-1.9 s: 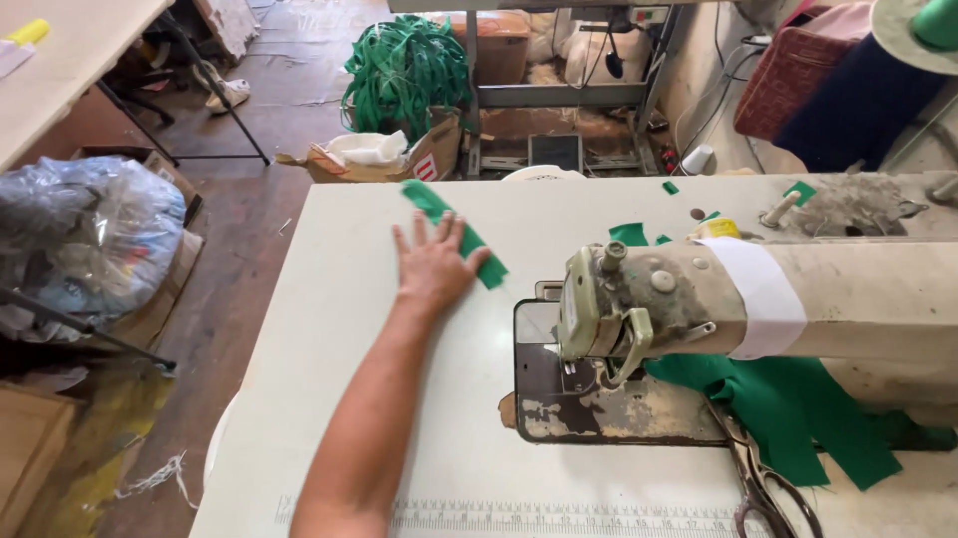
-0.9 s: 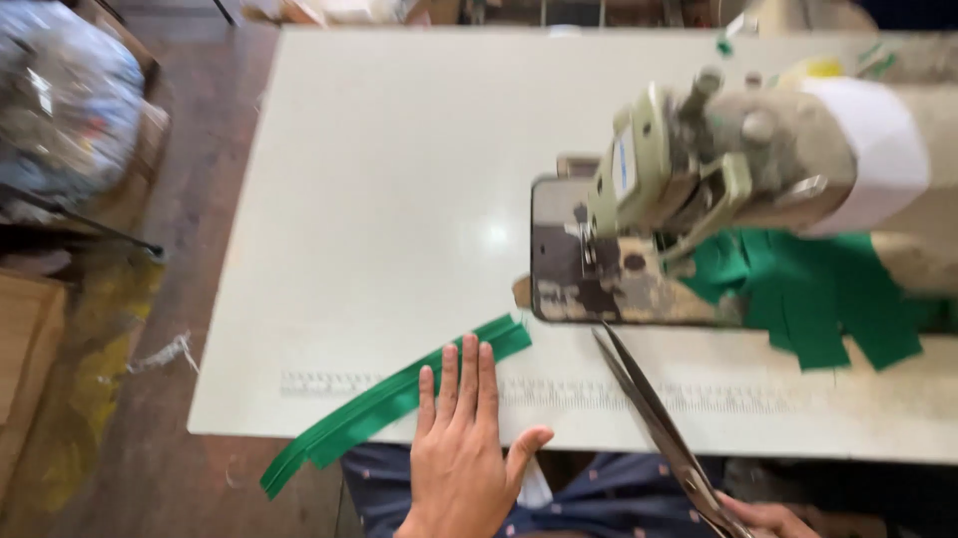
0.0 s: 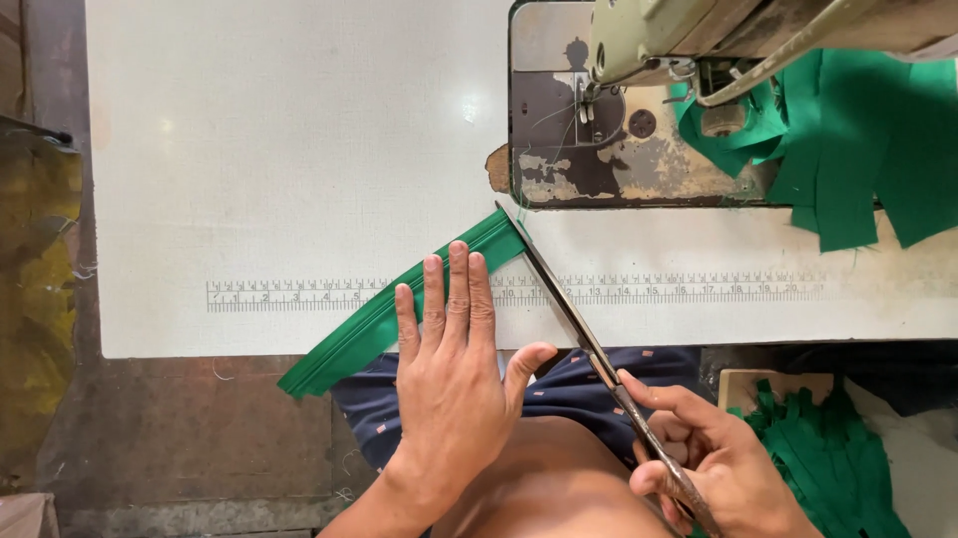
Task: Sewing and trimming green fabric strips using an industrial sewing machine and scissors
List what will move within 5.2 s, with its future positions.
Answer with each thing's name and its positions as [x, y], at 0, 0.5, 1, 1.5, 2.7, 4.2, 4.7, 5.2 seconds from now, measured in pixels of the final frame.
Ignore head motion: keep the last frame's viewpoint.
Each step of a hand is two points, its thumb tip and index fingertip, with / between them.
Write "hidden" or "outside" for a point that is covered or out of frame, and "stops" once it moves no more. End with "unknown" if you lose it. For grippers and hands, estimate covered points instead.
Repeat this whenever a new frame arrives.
green zipper strip: [398, 306] [406, 302] [407, 297] [463, 242] [526, 230] [610, 265] stops
large metal scissors: [614, 386] [607, 372] [620, 354] [844, 265] [857, 304] [856, 159] [920, 284] [920, 284]
green fabric strip: hidden hidden hidden hidden [787, 84] [731, 315] [682, 381] [714, 363]
left hand: [554, 348]/[477, 258] [553, 349]/[480, 259] [557, 354]/[483, 258] [511, 273]/[447, 177] [553, 338]/[536, 241] [711, 437]/[719, 419] [688, 401]/[700, 327] [699, 394]/[673, 359]
right hand: [630, 469]/[622, 376] [609, 461]/[610, 365] [634, 444]/[630, 352] [805, 316]/[823, 229] [721, 56]/[737, 87] [853, 204]/[844, 164] [684, 360]/[683, 281] [730, 324]/[741, 311]

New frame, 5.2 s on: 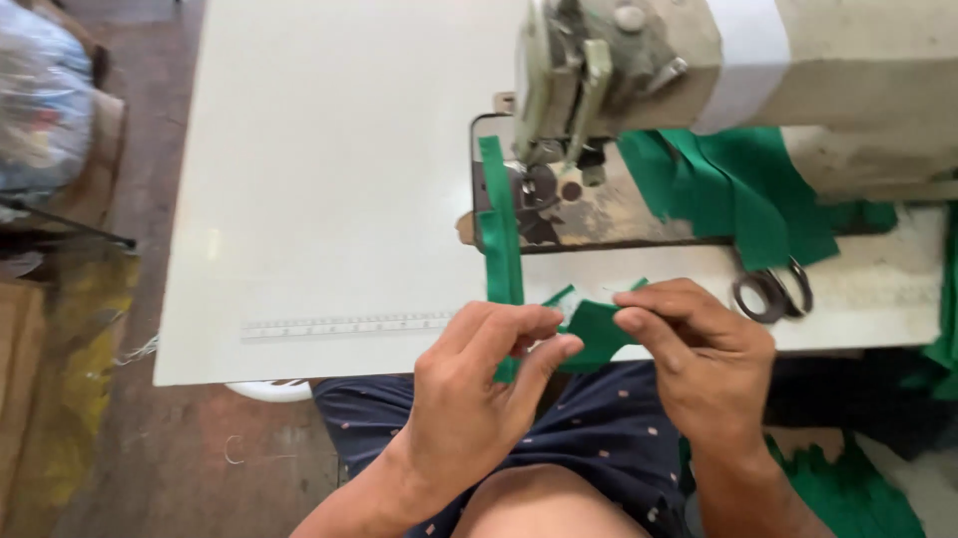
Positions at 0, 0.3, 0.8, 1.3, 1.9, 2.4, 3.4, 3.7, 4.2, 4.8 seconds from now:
green zipper strip: [501, 254] [501, 254] [501, 254] [501, 254] [495, 289] [501, 284] [501, 284] [501, 284] [508, 257] [505, 253]
green fabric strip: [594, 333] [585, 356] [564, 357] [545, 417] [526, 394] [553, 385] [552, 338] [537, 372] [543, 345] [537, 344]
left hand: [567, 339]/[550, 318] [593, 360]/[586, 315] [547, 345]/[557, 328] [557, 389]/[561, 372] [509, 341]/[507, 338] [566, 327]/[568, 312] [527, 228]/[526, 246] [515, 260]/[509, 265] [529, 231]/[516, 238] [529, 240]/[521, 239]
right hand: [618, 316]/[623, 305] [605, 349]/[602, 314] [601, 331]/[601, 295] [598, 422]/[577, 328] [579, 232]/[592, 188] [568, 352]/[575, 321] [542, 391]/[550, 390] [538, 409]/[534, 417] [544, 381]/[533, 395] [540, 397]/[535, 401]

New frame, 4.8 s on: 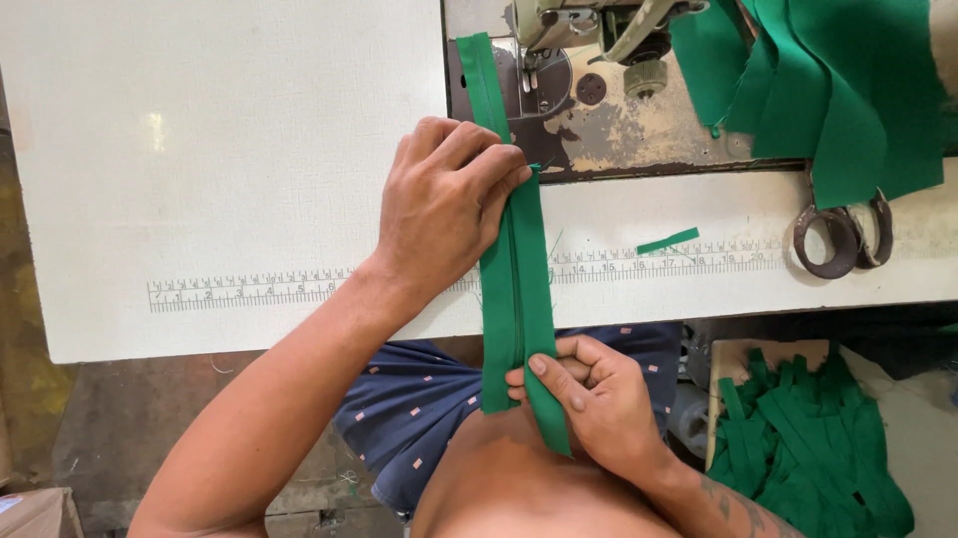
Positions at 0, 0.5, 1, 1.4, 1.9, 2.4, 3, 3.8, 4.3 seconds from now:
green zipper strip: [498, 242] [498, 245] [511, 215] [524, 173] [512, 157] [516, 159] [512, 152] [513, 105] [515, 107]
green fabric strip: [536, 306] [534, 305] [546, 285] [558, 245] [551, 231] [553, 233] [552, 227] [555, 213] [555, 210]
left hand: [529, 171]/[518, 168] [524, 169]/[509, 159] [546, 247]/[517, 156] [547, 236]/[527, 144] [540, 234]/[520, 160] [543, 233]/[524, 157] [539, 231]/[532, 166] [534, 186]/[530, 122] [529, 194]/[529, 125]
right hand: [536, 362]/[530, 362] [532, 364]/[528, 364] [598, 296]/[607, 266] [544, 253]/[541, 167] [540, 246]/[538, 147] [541, 244]/[531, 154] [544, 236]/[531, 141] [548, 191]/[527, 93] [550, 192]/[527, 95]

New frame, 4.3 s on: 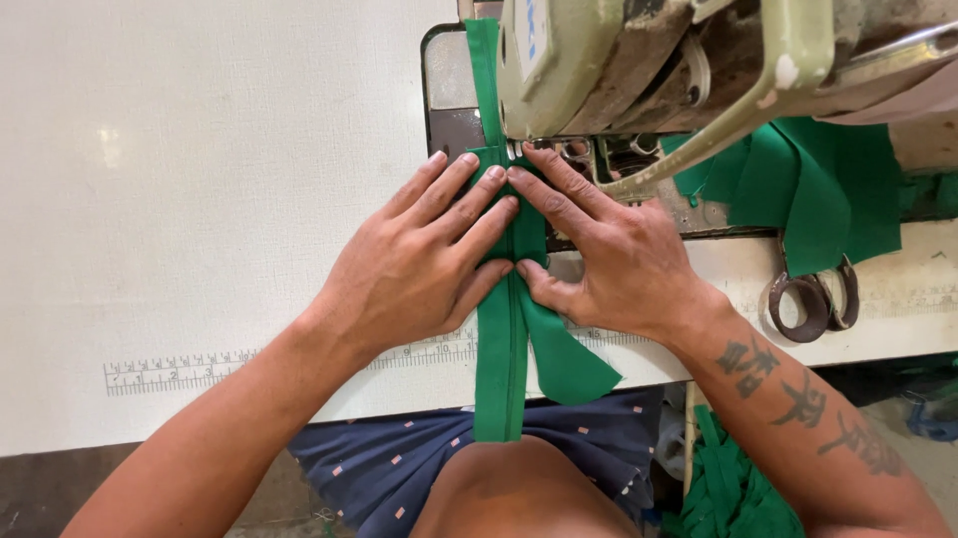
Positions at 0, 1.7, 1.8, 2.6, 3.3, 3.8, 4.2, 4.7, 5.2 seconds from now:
green zipper strip: [504, 236] [493, 252] [492, 251] [499, 262] [502, 253] [495, 242] [491, 246] [492, 248] [491, 236]
green fabric strip: [539, 284] [541, 293] [540, 292] [545, 296] [561, 286] [534, 294] [531, 301] stops
left hand: [513, 270]/[512, 201] [500, 272]/[524, 217] [499, 272]/[522, 217] [504, 273]/[525, 215] [525, 346]/[515, 278] [511, 364]/[509, 311] [512, 373]/[522, 311] [513, 374]/[525, 317] [509, 364]/[505, 296]
right hand: [533, 261]/[509, 171] [600, 164]/[623, 120] [701, 168]/[722, 158] outside [568, 353]/[605, 351] [532, 426]/[550, 429] [526, 426]/[542, 434] [535, 325]/[539, 271] [514, 337]/[508, 275]

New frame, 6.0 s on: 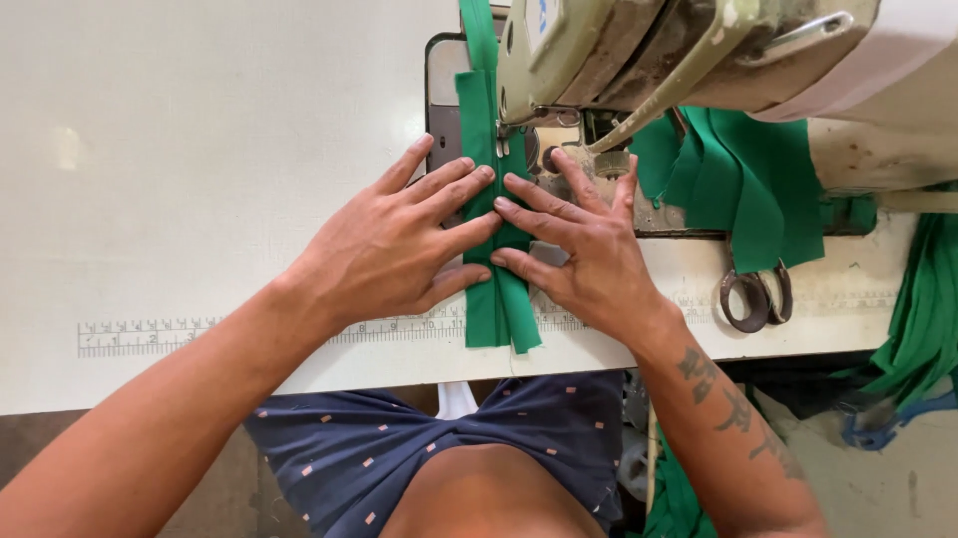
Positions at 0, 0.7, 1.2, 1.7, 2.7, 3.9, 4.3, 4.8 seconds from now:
green zipper strip: [482, 164] [486, 174] [486, 182] [482, 183] [481, 181] [482, 136] stops
green fabric strip: [513, 224] [523, 239] [520, 230] [515, 230] [514, 209] [519, 183] stops
left hand: [490, 280]/[495, 220] [494, 294]/[494, 241] [497, 312]/[511, 263] [493, 313]/[502, 270] [491, 321]/[500, 275] [488, 291]/[501, 247] [484, 288]/[492, 241] [482, 277]/[490, 241]
right hand: [501, 259]/[497, 206] [521, 333]/[543, 339] [513, 334]/[537, 349] [508, 335]/[525, 355] [504, 307]/[494, 262] [504, 294]/[507, 242] [503, 282]/[533, 246] [505, 264]/[527, 270]

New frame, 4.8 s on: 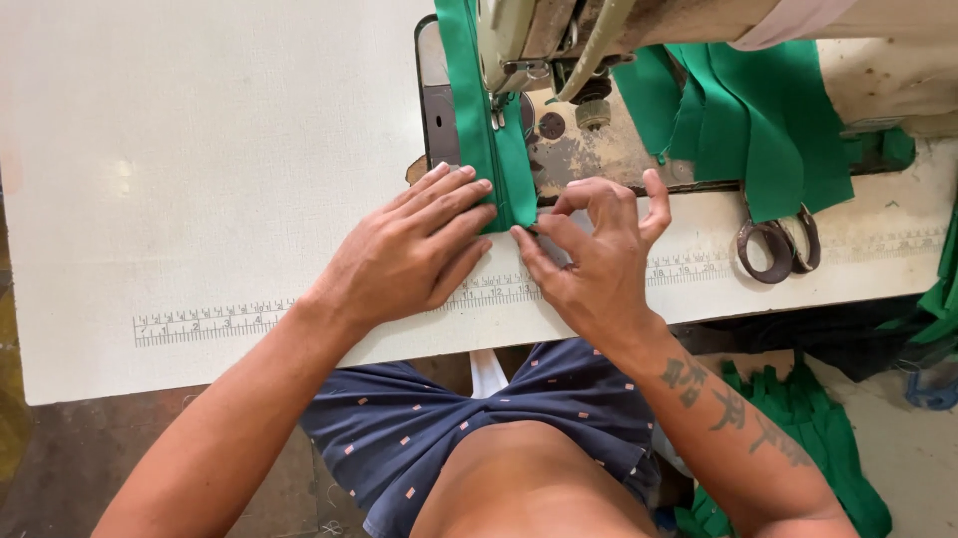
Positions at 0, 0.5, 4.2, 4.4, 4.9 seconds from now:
green zipper strip: [474, 105] [478, 106] outside [209, 176] [276, 308]
large metal scissors: [775, 239] [775, 239] [775, 239] [775, 239] [837, 302]
green fabric strip: [516, 157] [518, 158] outside [270, 161] [299, 279]
left hand: [488, 244]/[494, 209] [496, 242]/[516, 203] [316, 12]/outside [360, 218]/[269, 122] [470, 327]/[375, 229]
right hand: [513, 232]/[535, 236] [512, 234]/[530, 237] [760, 216]/[788, 176] [750, 263]/[781, 194] [867, 342]/[887, 294]

